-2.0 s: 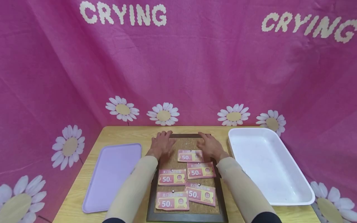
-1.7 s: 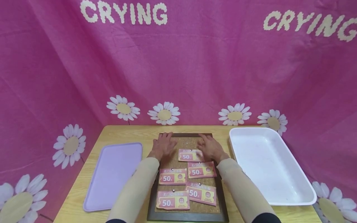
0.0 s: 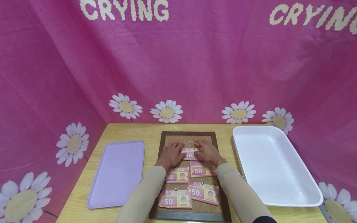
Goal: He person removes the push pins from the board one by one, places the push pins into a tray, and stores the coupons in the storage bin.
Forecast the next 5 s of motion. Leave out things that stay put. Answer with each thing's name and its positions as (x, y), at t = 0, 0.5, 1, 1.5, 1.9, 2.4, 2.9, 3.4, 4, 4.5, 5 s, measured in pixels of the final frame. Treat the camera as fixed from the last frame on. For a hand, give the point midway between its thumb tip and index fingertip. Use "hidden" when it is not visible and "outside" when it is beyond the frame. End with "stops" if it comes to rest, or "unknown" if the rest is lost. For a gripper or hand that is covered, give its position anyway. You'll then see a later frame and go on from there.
left hand: (187, 147) (187, 148) (188, 149) (188, 150) (188, 150) (188, 151) (188, 151) (190, 150) (194, 147) stops

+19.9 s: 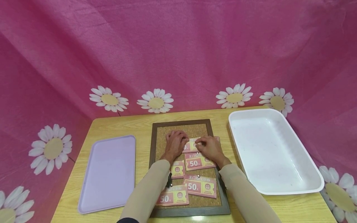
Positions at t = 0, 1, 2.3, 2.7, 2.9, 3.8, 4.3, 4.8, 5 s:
pink and yellow coupon: (190, 145) (190, 145) (188, 145) (188, 145) (188, 145) (190, 142) (192, 140) (197, 137) (199, 135)
left hand: (190, 138) (190, 137) (184, 135) (182, 135) (180, 134) (172, 132) (168, 133) (165, 134) (162, 133)
right hand: (197, 142) (197, 142) (197, 142) (197, 142) (197, 143) (199, 139) (201, 136) (207, 133) (209, 131)

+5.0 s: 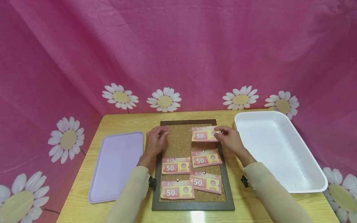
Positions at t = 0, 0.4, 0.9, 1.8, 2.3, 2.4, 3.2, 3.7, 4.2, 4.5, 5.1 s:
pink and yellow coupon: (205, 134) (212, 131) (219, 128) (234, 125) (240, 126) (241, 127) (246, 129) (250, 130) (253, 132) (253, 135) (252, 137)
left hand: (171, 130) (167, 130) (160, 130) (151, 132) (145, 135) (143, 136) (139, 140) (139, 142) (138, 143) (138, 145) (140, 146)
right hand: (215, 130) (222, 128) (229, 126) (245, 123) (250, 125) (251, 126) (256, 128) (261, 130) (261, 132) (260, 134) (260, 140)

